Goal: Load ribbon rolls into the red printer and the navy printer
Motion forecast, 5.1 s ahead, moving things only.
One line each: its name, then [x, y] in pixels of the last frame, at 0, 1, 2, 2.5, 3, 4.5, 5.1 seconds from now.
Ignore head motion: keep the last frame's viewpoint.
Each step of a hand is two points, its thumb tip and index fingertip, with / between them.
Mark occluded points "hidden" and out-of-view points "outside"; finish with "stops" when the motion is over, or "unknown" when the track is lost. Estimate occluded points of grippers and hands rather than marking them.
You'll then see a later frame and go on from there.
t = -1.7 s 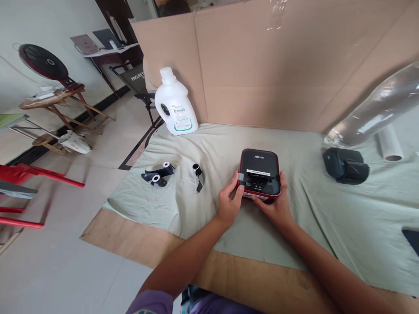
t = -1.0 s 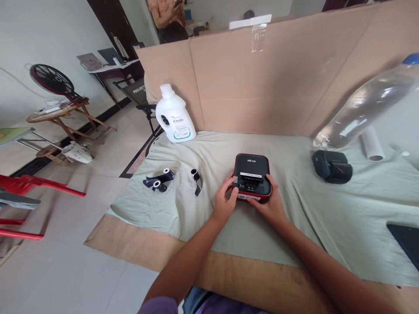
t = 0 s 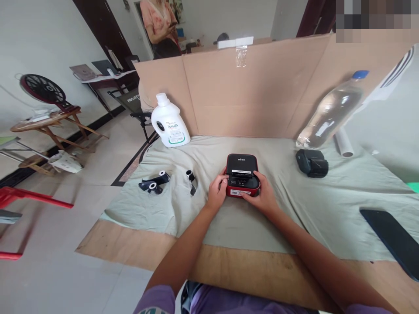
black ribbon roll: [191, 178] [191, 178] [191, 178] [191, 178] [191, 178] [238, 166] [237, 166]
black ribbon roll with white core: hidden hidden [224, 164] [169, 174] [174, 173] stops
left hand: [224, 180]/[229, 179] [227, 184]/[229, 176] [227, 185]/[229, 176] [231, 188]/[232, 181] unknown
right hand: [242, 193]/[253, 172] [254, 168]/[246, 165] [223, 160]/[219, 159] [169, 171]/[169, 169] [170, 162]/[174, 158] [246, 169]/[237, 160] [242, 170]/[235, 165]

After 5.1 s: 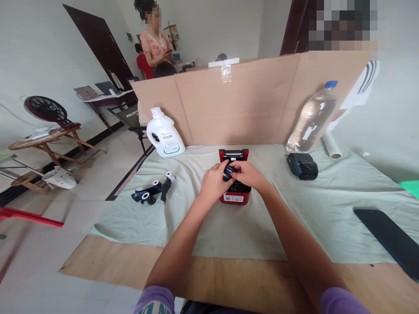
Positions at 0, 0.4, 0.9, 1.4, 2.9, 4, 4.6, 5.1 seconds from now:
left hand: [230, 178]/[229, 162] [229, 190]/[234, 183] [234, 187]/[237, 183] [235, 187]/[236, 182] [223, 177]/[226, 165] [222, 175]/[225, 166] [221, 172]/[224, 165] [222, 177]/[224, 165]
right hand: [233, 174]/[226, 170] [237, 176]/[231, 172] [236, 177]/[232, 173] [251, 153]/[250, 149] [246, 175]/[243, 163] [247, 175]/[244, 164] [249, 174]/[245, 164] [246, 177]/[244, 164]

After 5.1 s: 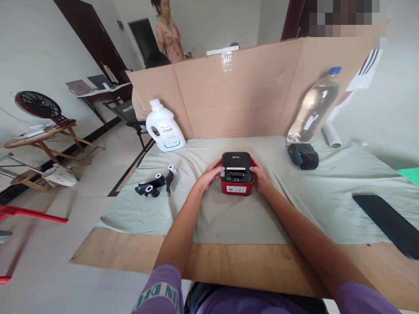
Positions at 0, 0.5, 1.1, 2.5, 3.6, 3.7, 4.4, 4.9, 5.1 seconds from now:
red printer with black lid: [236, 174] [236, 173] [237, 173] [177, 150] stops
small navy printer: [303, 156] [303, 156] [303, 156] [303, 156] [301, 155] [300, 154] [260, 164] [241, 177] [241, 180]
left hand: [225, 168]/[226, 156] [224, 173]/[223, 164] [223, 176]/[224, 165] [165, 151]/[167, 146] [248, 192]/[249, 180] [249, 193]/[249, 180] [240, 182]/[238, 171] [231, 178]/[235, 177] [230, 178]/[233, 173]

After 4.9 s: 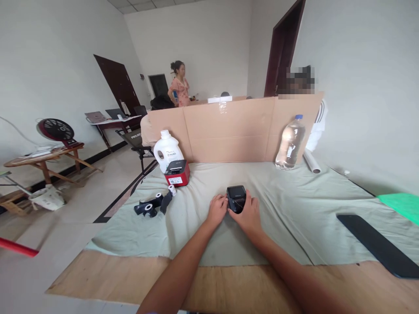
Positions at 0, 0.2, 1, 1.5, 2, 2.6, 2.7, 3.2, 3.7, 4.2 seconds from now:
left hand: [227, 198]/[231, 198] [225, 198]/[229, 194] [223, 204]/[228, 196] stops
right hand: [232, 207]/[246, 190] [232, 209]/[246, 192] [229, 210]/[245, 192] [234, 206]/[244, 195] [234, 206]/[243, 194] [234, 205]/[241, 192] [235, 205]/[241, 193] [247, 194]/[240, 189] [239, 185]/[236, 186] [239, 197]/[237, 191]

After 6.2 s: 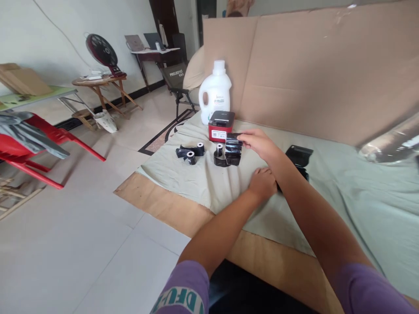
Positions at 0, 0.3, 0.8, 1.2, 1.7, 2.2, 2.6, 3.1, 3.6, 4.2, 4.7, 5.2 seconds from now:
small navy printer: [296, 166] [296, 166] [296, 166] [296, 166] [298, 178] [299, 181] [297, 182] [298, 181] [299, 181] [296, 182] [296, 182] [300, 182]
black ribbon roll with white core: [233, 142] [303, 161] [301, 169] [294, 170] hidden hidden hidden hidden hidden hidden hidden hidden
left hand: [276, 181]/[281, 174] [273, 181]/[282, 173] [284, 188]/[300, 182] [284, 187]/[295, 180] [284, 185]/[298, 182] [286, 184]/[300, 172] [285, 184]/[295, 170] [285, 183]/[291, 173] [285, 182]/[290, 175] [282, 196]/[288, 174] stops
right hand: [237, 138]/[238, 139] [306, 161]/[305, 160] [303, 170]/[300, 170] [298, 172]/[293, 168] [305, 162]/[308, 161] [300, 172]/[296, 164] [296, 175]/[293, 166] [303, 175]/[297, 164] [303, 176]/[296, 167] [308, 175]/[300, 168] [311, 174]/[299, 169] [317, 173]/[298, 169]

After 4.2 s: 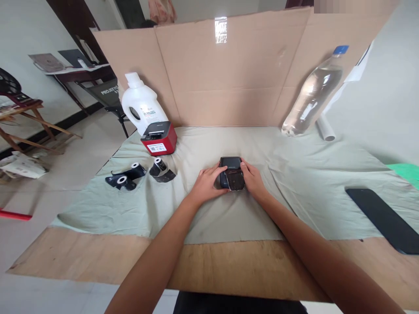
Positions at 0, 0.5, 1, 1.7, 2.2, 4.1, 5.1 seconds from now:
red printer with black lid: [159, 139] [159, 139] [159, 139] [159, 139] [159, 139] [161, 138] [234, 158]
small navy printer: [232, 174] [231, 174] [231, 174] [230, 174] [237, 170] [298, 147] [298, 147]
left hand: [227, 191]/[226, 168] [227, 191]/[226, 169] [229, 193]/[226, 169] [227, 191]/[226, 169] [231, 186]/[231, 167] [147, 136]/[142, 135] [222, 162]/[218, 150]
right hand: [241, 163]/[237, 159] [241, 162]/[237, 159] [243, 161]/[234, 160] [242, 160]/[233, 160] [248, 153]/[237, 160] [183, 148]/[185, 139] [233, 177]/[253, 150]

